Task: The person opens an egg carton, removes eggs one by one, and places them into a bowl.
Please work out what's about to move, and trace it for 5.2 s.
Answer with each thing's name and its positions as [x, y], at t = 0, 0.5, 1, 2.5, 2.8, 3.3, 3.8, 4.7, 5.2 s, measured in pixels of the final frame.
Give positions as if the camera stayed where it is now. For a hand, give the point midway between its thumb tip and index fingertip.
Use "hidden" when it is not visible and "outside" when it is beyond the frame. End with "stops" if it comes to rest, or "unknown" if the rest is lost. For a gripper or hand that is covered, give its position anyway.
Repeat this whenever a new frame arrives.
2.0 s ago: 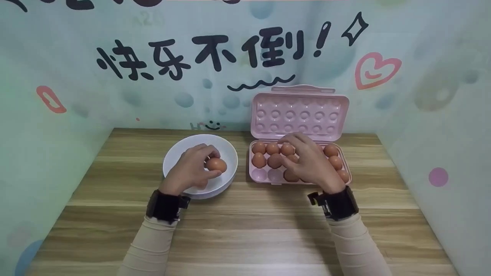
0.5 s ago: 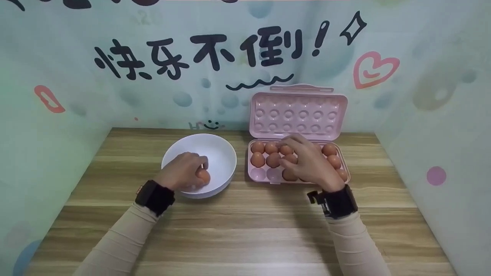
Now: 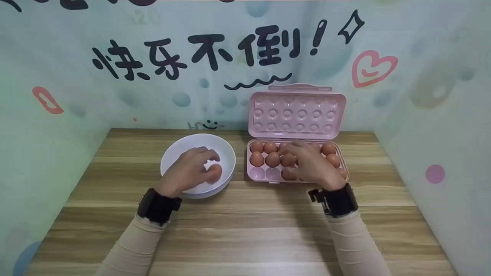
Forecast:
brown egg: [288, 173] [288, 173] [287, 172] [275, 158] [267, 154] [258, 160] [254, 165] [230, 155] [205, 159]
left hand: [215, 161] [238, 157] [239, 157] [238, 151] [243, 150] [250, 155] [254, 159] [233, 149] [206, 155]
right hand: [282, 158] [286, 164] [286, 167] [274, 149] [267, 147] [259, 153] [255, 156] [274, 153] [290, 156]

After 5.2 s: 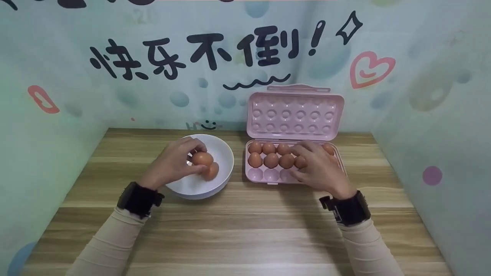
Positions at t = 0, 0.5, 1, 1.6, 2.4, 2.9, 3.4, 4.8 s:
brown egg: [203, 159] [184, 166] [185, 172] [188, 175] stops
brown egg: hidden hidden hidden hidden hidden [301, 174] [300, 173] [287, 163]
left hand: [204, 155] [186, 161] [186, 166] [189, 165] [220, 153] [231, 156] [234, 158] [246, 158]
right hand: [288, 157] [292, 157] [292, 157] [292, 158] [290, 168] [292, 171] [295, 170] [283, 156]

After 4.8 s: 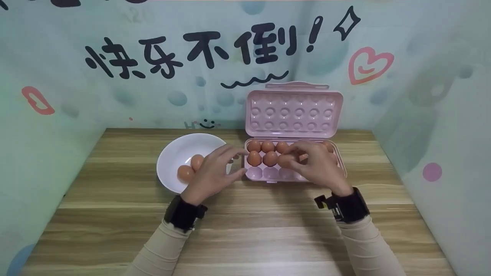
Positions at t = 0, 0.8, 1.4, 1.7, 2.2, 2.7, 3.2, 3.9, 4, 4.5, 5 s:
brown egg: [286, 161] [263, 173] [259, 172] [247, 163] [223, 159] [201, 170] [198, 178] [198, 180] stops
left hand: [245, 156] [262, 168] [260, 167] [247, 159] [223, 155] [202, 165] [199, 171] [198, 172] [199, 173] [209, 164] [234, 160]
right hand: [282, 154] [263, 164] [262, 164] [271, 156] [288, 147] [293, 147] [294, 151] [295, 151] [296, 151] [304, 154] [312, 161]

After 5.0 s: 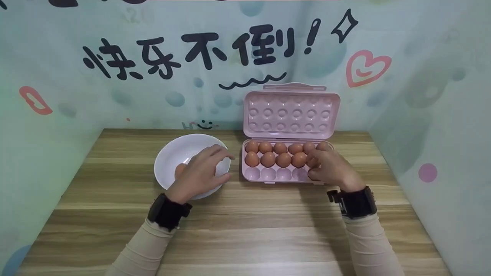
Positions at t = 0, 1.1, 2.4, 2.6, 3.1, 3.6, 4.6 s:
brown egg: [315, 174] hidden [265, 168] [262, 171] [258, 173] [243, 163] [188, 164]
left hand: [232, 161] [245, 165] [254, 165] [257, 167] [258, 168] [243, 159] [189, 159]

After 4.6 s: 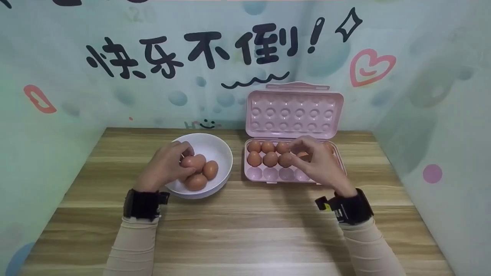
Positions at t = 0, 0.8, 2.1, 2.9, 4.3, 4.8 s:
brown egg: [190, 163] [180, 179] hidden [182, 184] stops
brown egg: hidden hidden hidden [331, 175] [323, 167] [287, 161]
left hand: [191, 158] [181, 171] [207, 156] [247, 160] [247, 160] [254, 161]
right hand: [286, 149] [293, 150] [309, 153] [326, 162] [318, 160] [286, 154]

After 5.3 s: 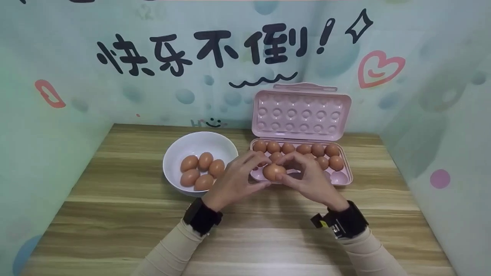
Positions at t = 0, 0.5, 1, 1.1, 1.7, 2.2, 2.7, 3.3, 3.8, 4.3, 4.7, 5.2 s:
brown egg: [274, 172] [271, 174] [239, 157] [230, 156] [201, 164] [200, 166] [200, 168] [203, 167] hidden hidden hidden hidden
left hand: [269, 167] [270, 169] [240, 153] [231, 152] [200, 161] [201, 160] [200, 163] [216, 155] [228, 156] stops
right hand: [275, 166] [274, 168] [282, 159] [285, 157] [292, 152] [291, 153] [291, 154] [280, 153] [264, 153] [255, 158] [256, 160] [257, 154]

